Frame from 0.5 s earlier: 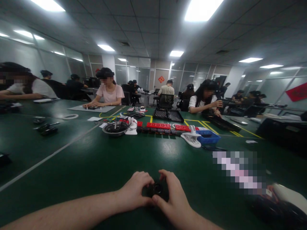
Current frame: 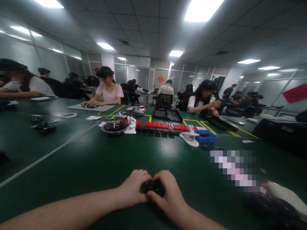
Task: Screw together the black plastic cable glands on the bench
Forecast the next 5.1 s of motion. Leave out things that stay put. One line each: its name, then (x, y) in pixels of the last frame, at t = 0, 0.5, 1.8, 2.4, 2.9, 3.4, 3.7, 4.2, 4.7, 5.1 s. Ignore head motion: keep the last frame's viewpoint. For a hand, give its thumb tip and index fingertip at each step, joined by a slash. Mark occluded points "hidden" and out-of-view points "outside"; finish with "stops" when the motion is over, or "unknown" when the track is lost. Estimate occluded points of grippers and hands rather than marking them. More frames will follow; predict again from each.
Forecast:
black plastic cable gland: (153, 187) (147, 189) (153, 185) (152, 186) (154, 183) (154, 183) (154, 184) (150, 185) (154, 183) (154, 182)
right hand: (200, 193)/(202, 185) (208, 196)/(196, 188) (201, 192)/(203, 184) (208, 199)/(196, 190) (204, 195)/(202, 178) (200, 191)/(204, 184) (204, 193)/(199, 183) (206, 197)/(197, 189) (204, 195)/(203, 179) (197, 195)/(205, 181)

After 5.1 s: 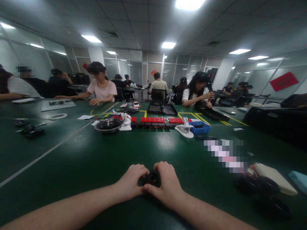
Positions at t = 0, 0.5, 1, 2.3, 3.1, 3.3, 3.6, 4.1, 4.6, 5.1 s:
black plastic cable gland: (150, 180) (148, 181) (143, 182) (150, 180) (147, 182) (150, 183) (153, 181) (150, 181) (148, 182) (152, 178)
right hand: (194, 186)/(202, 173) (198, 184)/(196, 175) (204, 190)/(193, 182) (200, 185)/(198, 177) (205, 193)/(194, 185) (199, 191)/(194, 175) (195, 186)/(199, 167) (201, 187)/(192, 175) (206, 192)/(189, 176) (199, 184)/(200, 169)

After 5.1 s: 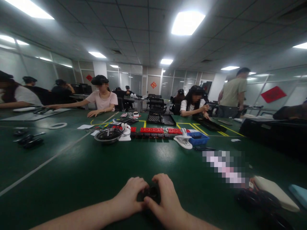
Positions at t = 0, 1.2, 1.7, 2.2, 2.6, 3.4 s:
right hand: (198, 200)/(199, 183) (204, 208)/(193, 210) (201, 195)/(202, 184) (200, 200)/(198, 192) (203, 206)/(192, 189) (197, 203)/(203, 187)

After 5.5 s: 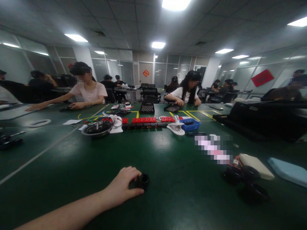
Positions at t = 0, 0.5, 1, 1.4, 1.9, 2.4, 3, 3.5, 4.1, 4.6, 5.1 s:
black plastic cable gland: (141, 182) (142, 180) (141, 182) (141, 184) (139, 187) (134, 190) (142, 185) (141, 186) (139, 188) (140, 187) (141, 185)

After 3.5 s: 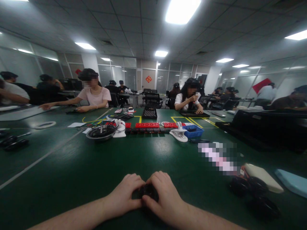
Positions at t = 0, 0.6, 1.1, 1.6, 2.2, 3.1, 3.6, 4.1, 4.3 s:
right hand: (195, 199)/(196, 189) (202, 205)/(189, 194) (202, 202)/(190, 184) (194, 196)/(198, 187) (201, 202)/(190, 198) (198, 196)/(192, 189) (198, 198)/(191, 185) (194, 195)/(197, 186) (198, 195)/(192, 187)

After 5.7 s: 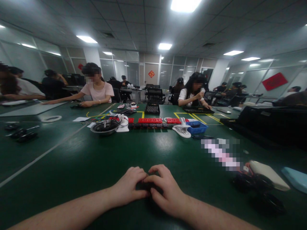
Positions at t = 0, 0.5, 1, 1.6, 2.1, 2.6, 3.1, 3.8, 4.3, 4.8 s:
right hand: (203, 191)/(192, 182) (198, 187)/(201, 175) (198, 190)/(200, 179) (202, 192)/(195, 181) (196, 189)/(200, 174) (197, 190)/(196, 181) (202, 194)/(191, 183) (202, 197)/(189, 179) (199, 192)/(192, 174) (197, 190)/(193, 172)

